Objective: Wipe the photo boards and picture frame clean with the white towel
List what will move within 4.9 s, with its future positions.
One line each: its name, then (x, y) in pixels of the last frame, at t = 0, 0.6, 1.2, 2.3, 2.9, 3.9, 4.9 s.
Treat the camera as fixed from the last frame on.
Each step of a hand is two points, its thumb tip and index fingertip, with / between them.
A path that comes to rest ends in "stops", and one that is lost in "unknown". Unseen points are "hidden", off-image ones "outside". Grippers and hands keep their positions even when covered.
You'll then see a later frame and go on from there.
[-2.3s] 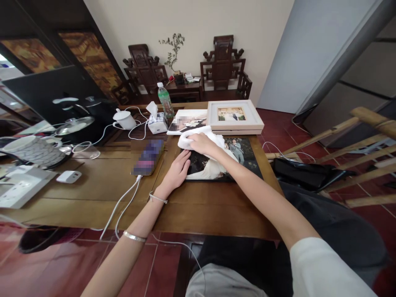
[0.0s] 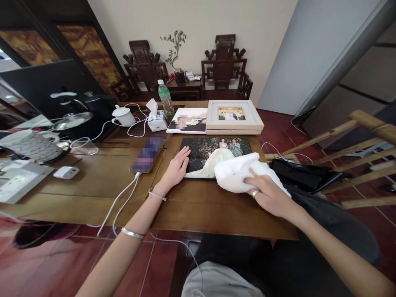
white towel: (244, 173) (226, 136) (231, 176) (220, 172) (212, 139) (229, 160) (222, 171)
right hand: (251, 189)/(238, 192) (228, 139)/(224, 142) (234, 194)/(219, 198) (218, 189)/(208, 193) (208, 146)/(201, 150) (231, 174)/(220, 173) (225, 187)/(216, 194)

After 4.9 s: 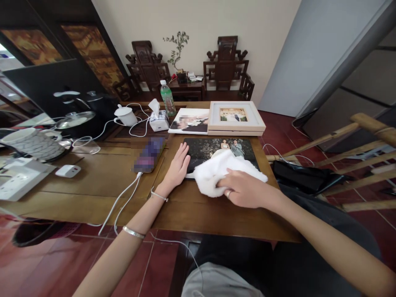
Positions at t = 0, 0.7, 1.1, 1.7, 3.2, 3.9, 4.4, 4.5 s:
white towel: (224, 172) (200, 137) (234, 139) (250, 179) (245, 175) (238, 172) (233, 169) (233, 178)
right hand: (228, 189)/(218, 195) (196, 143)/(189, 145) (233, 144)/(229, 148) (254, 200)/(241, 200) (246, 192)/(241, 200) unknown

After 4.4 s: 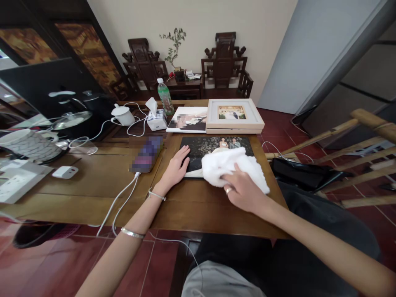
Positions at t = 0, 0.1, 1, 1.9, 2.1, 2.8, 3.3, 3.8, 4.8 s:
white towel: (231, 167) (231, 176) (215, 135) (216, 149) (214, 137) (224, 169) (218, 138) (215, 137) (238, 154)
right hand: (227, 184)/(218, 188) (227, 197)/(216, 198) (209, 138)/(207, 143) (211, 159)/(205, 162) (206, 143)/(203, 148) (226, 184)/(221, 191) (211, 143)/(207, 149) (213, 141)/(209, 145) (237, 164)/(232, 169)

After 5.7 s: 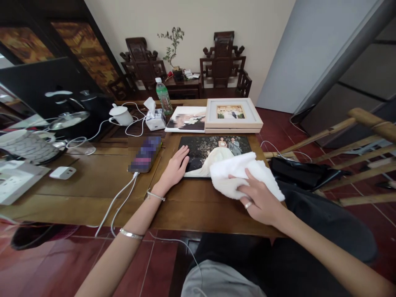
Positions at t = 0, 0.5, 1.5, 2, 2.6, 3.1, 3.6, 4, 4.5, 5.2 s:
white towel: (243, 175) (227, 139) (223, 164) (216, 132) (222, 175) (212, 142) (210, 146) (218, 175) (219, 142) (230, 169)
right hand: (243, 194)/(233, 195) (225, 141)/(223, 147) (221, 177)/(212, 179) (211, 130)/(209, 135) (216, 199)/(208, 198) (206, 148)/(201, 152) (200, 158)/(194, 155) (213, 203)/(206, 201) (207, 152)/(202, 149) (234, 188)/(223, 190)

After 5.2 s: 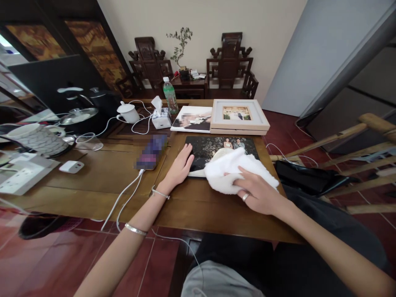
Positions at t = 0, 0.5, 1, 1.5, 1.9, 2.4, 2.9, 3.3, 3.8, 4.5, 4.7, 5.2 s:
white towel: (236, 171) (234, 144) (206, 136) (250, 140) (259, 176) (247, 147) (245, 137) (258, 174) (244, 158) (230, 137) (232, 150) (234, 176)
right hand: (239, 190)/(228, 192) (227, 150)/(221, 152) (201, 139)/(197, 143) (246, 150)/(240, 151) (259, 201)/(252, 203) (248, 153)/(248, 160) (244, 140)/(242, 146) (260, 193)/(251, 194) (243, 165)/(241, 172) (225, 138)/(223, 144) (227, 159)/(222, 163) (230, 198)/(220, 197)

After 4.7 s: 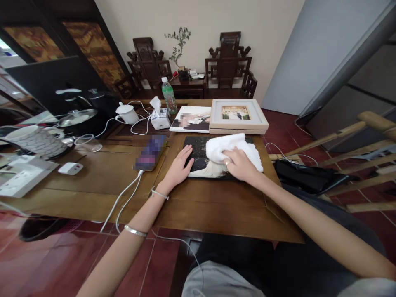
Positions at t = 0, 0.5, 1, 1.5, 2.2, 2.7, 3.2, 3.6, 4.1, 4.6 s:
white towel: (231, 150) (232, 176) (220, 138) (220, 143) (222, 164) (212, 140) (219, 168) (248, 153) (204, 138) (235, 139)
left hand: (194, 159)/(195, 149) (194, 159)/(195, 149) (193, 158)/(195, 149) (190, 158)/(194, 149) (191, 158)/(195, 149) (188, 154)/(190, 141) (191, 158)/(192, 142) (194, 158)/(197, 150) stops
right hand: (226, 159)/(221, 163) (229, 198)/(219, 197) (215, 139)/(212, 145) (211, 149)/(207, 152) (215, 176)/(209, 179) (200, 143)/(197, 147) (218, 184)/(210, 187) (249, 162)/(246, 169) (198, 138)/(194, 141) (236, 139)/(229, 142)

